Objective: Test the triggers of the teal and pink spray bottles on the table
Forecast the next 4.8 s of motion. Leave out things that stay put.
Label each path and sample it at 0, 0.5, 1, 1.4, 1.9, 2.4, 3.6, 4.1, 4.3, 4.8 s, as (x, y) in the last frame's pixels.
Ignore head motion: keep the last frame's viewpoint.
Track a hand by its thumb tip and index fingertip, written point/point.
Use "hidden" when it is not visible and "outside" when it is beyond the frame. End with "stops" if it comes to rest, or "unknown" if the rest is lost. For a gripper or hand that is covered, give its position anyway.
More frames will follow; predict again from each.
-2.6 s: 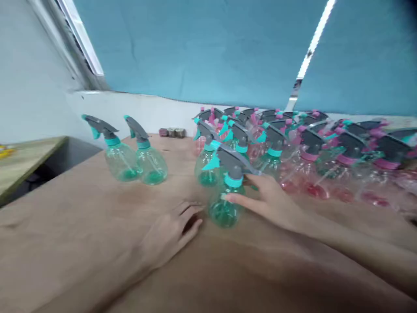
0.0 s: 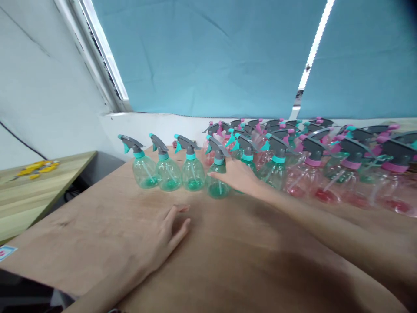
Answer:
teal spray bottle: (219, 172) (258, 222) (329, 224) (339, 205) (338, 198) (336, 199) (335, 199) (335, 199) (337, 200) (341, 201)
left hand: (185, 220)/(187, 212) (261, 255)/(250, 207) (329, 265)/(305, 212) (306, 250)/(293, 206) (278, 231)/(276, 208) (276, 230)/(276, 210) stops
right hand: (210, 173)/(220, 164) (255, 230)/(250, 205) (323, 198)/(312, 190) (315, 185)/(310, 181) (319, 184)/(324, 192) (318, 185)/(307, 180) (319, 185)/(302, 186) (317, 184)/(299, 179) (318, 186)/(302, 186) (322, 186)/(324, 193)

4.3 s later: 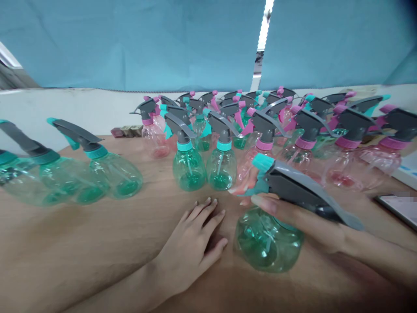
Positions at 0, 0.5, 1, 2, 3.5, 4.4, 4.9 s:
right hand: (250, 201)/(235, 196) (256, 201)/(261, 207) (255, 199)/(238, 189) (250, 200)/(232, 187) (258, 192)/(243, 193) (258, 191)/(238, 173) (255, 189)/(241, 182)

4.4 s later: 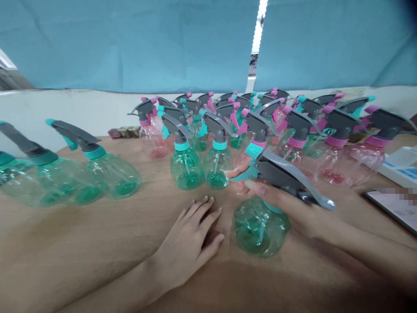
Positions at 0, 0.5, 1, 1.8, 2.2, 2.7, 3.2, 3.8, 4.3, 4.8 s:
right hand: (250, 186)/(232, 170) (247, 185)/(235, 179) (247, 184)/(234, 177) (254, 184)/(257, 196) (250, 182)/(243, 185) (248, 182)/(234, 170) (248, 184)/(238, 173) (249, 186)/(242, 179) (255, 185)/(250, 195) (252, 186)/(241, 183)

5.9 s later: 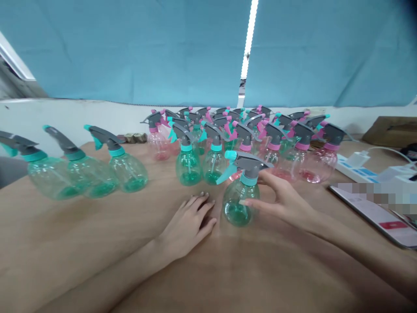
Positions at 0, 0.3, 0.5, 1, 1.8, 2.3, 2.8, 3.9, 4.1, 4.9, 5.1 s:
teal spray bottle: (243, 192) (222, 196) (193, 195) (158, 174) (156, 165) (156, 161) stops
teal spray bottle: (188, 158) (188, 158) (188, 158) (188, 158) (188, 158) (188, 158) (185, 163) (229, 226) (247, 224) (259, 197) (263, 183)
left hand: (213, 219)/(214, 204) (190, 223)/(193, 207) (167, 222)/(174, 210) (135, 218)/(140, 208) (136, 217)/(141, 208) (136, 215)/(139, 206) (136, 215)/(139, 205) (235, 257)/(223, 203) (253, 261)/(241, 207) (254, 235)/(247, 188) (230, 223)/(230, 192)
right hand: (244, 204)/(245, 184) (215, 210)/(224, 188) (182, 210)/(198, 186) (137, 183)/(162, 162) (140, 169)/(164, 149) (171, 167)/(177, 163) (180, 162)/(196, 154) (226, 246)/(229, 213) (251, 231)/(246, 205) (246, 173)/(244, 169) (250, 167)/(246, 165)

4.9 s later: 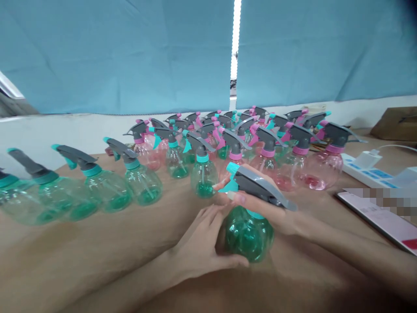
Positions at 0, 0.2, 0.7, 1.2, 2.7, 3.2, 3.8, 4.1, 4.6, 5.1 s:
teal spray bottle: (250, 222) (246, 202) (244, 193) (242, 193) (242, 194) (243, 194) (242, 191) (248, 196) (242, 191) (245, 195)
left hand: (249, 266)/(239, 205) (222, 246)/(221, 209) (219, 244)/(222, 212) (218, 238)/(221, 214) stops
right hand: (229, 197)/(229, 190) (235, 188)/(232, 184) (238, 180)/(250, 189) (241, 184)/(232, 176) (241, 185)/(232, 179) (240, 184)/(236, 185) (239, 184)/(235, 180) (244, 186)/(239, 185) (241, 184)/(233, 179) (243, 185)/(239, 183)

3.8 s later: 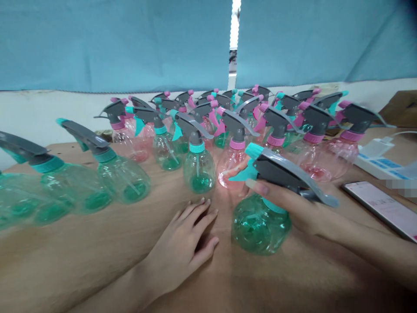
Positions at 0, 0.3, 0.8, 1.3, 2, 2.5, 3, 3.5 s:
right hand: (245, 184)/(239, 178) (251, 184)/(244, 184) (249, 184)/(238, 177) (250, 183)/(244, 181) (252, 183)/(250, 191) (253, 186)/(239, 182) unknown

